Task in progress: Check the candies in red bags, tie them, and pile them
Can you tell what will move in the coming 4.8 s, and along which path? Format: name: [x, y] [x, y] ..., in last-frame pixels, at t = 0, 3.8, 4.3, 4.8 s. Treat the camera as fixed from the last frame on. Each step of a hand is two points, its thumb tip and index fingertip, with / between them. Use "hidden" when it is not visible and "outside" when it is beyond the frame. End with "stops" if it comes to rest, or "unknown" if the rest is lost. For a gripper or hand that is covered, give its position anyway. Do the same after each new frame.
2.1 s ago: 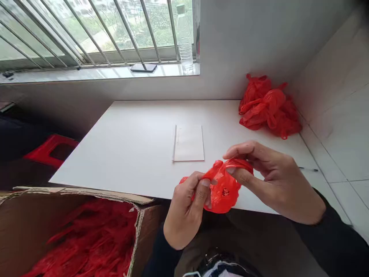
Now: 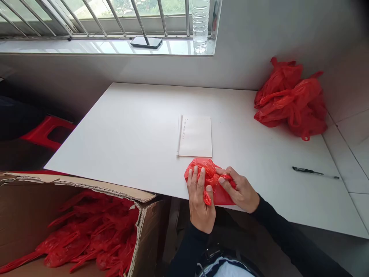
red plastic candy bag: [301, 100] [301, 100] [281, 100] [254, 123]
right hand: [221, 180]/[221, 180] [237, 139]/[241, 134] [283, 99]/[293, 94] [288, 105]/[283, 108]

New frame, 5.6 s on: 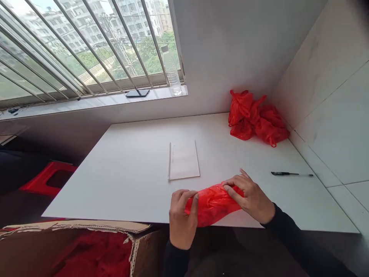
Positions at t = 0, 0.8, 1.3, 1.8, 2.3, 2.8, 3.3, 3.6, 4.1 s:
red plastic candy bag: [213, 203] [206, 198] [199, 203] [200, 205] [208, 211] [216, 212] [211, 196] [207, 197] [207, 199]
left hand: [195, 198]/[199, 197] [179, 204]/[169, 191] [151, 197]/[155, 185] [167, 215]/[172, 198] [200, 222]/[184, 198] [197, 208]/[200, 208] [206, 210]/[196, 191] [176, 195]/[177, 194] [189, 200]/[188, 199]
right hand: [228, 188]/[223, 187] [252, 176]/[251, 172] [279, 171]/[276, 180] [230, 233]/[232, 229] [220, 211]/[211, 201] [227, 222]/[223, 221] [212, 205]/[203, 179] [209, 200]/[203, 189] [206, 193]/[204, 193]

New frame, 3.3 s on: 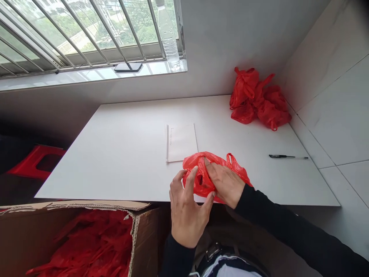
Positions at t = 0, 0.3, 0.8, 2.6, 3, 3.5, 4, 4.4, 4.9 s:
red plastic candy bag: [210, 175] [206, 176] [206, 179] [213, 194] [212, 195] [213, 195] [213, 195] [206, 181] [206, 188]
left hand: [205, 189]/[195, 171] [175, 175]/[175, 174] [187, 180]/[186, 180] [187, 180]/[182, 170] [185, 181]/[180, 171] [186, 180]/[181, 170] [187, 179]/[182, 170] [188, 181]/[180, 169] [185, 180]/[175, 179]
right hand: [209, 185]/[201, 161] [207, 181]/[201, 170] [203, 175]/[201, 175] unknown

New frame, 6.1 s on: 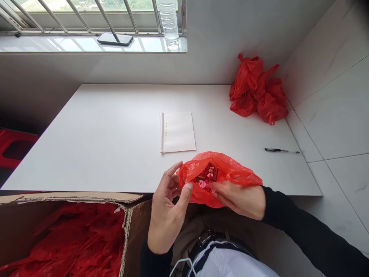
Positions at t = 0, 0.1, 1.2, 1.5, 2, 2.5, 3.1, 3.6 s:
red plastic candy bag: [214, 178] [210, 176] [234, 196] [224, 187] [230, 176] [217, 177] [211, 172] [210, 177]
left hand: [190, 183]/[181, 164] [183, 183]/[177, 170] [223, 191]/[241, 172] [220, 185]/[207, 149] [214, 160]/[213, 157] [217, 158]/[217, 181] [217, 175]/[210, 171] [203, 167]/[211, 153]

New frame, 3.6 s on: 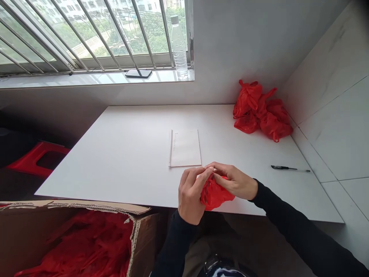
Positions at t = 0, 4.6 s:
red plastic candy bag: [249, 98] [236, 110]
right hand: [211, 174]/[202, 175] [242, 103]/[240, 97]

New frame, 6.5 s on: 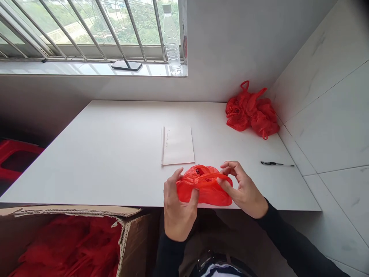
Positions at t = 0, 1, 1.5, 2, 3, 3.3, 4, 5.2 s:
red plastic candy bag: [204, 187] [195, 184] [193, 197] [195, 197] [202, 198] [202, 198] [210, 202] [212, 210]
left hand: [189, 186]/[181, 173] [176, 196]/[177, 193] [165, 206]/[168, 199] [166, 204]/[163, 184] [179, 202]/[174, 181] [177, 204]/[173, 188] [169, 212]/[164, 194] unknown
right hand: [222, 177]/[224, 173] [211, 192]/[202, 191] [198, 192]/[200, 194] [199, 196]/[198, 193] [213, 188]/[212, 192] [223, 182]/[214, 177] [254, 186]/[249, 180] [230, 188]/[228, 188]

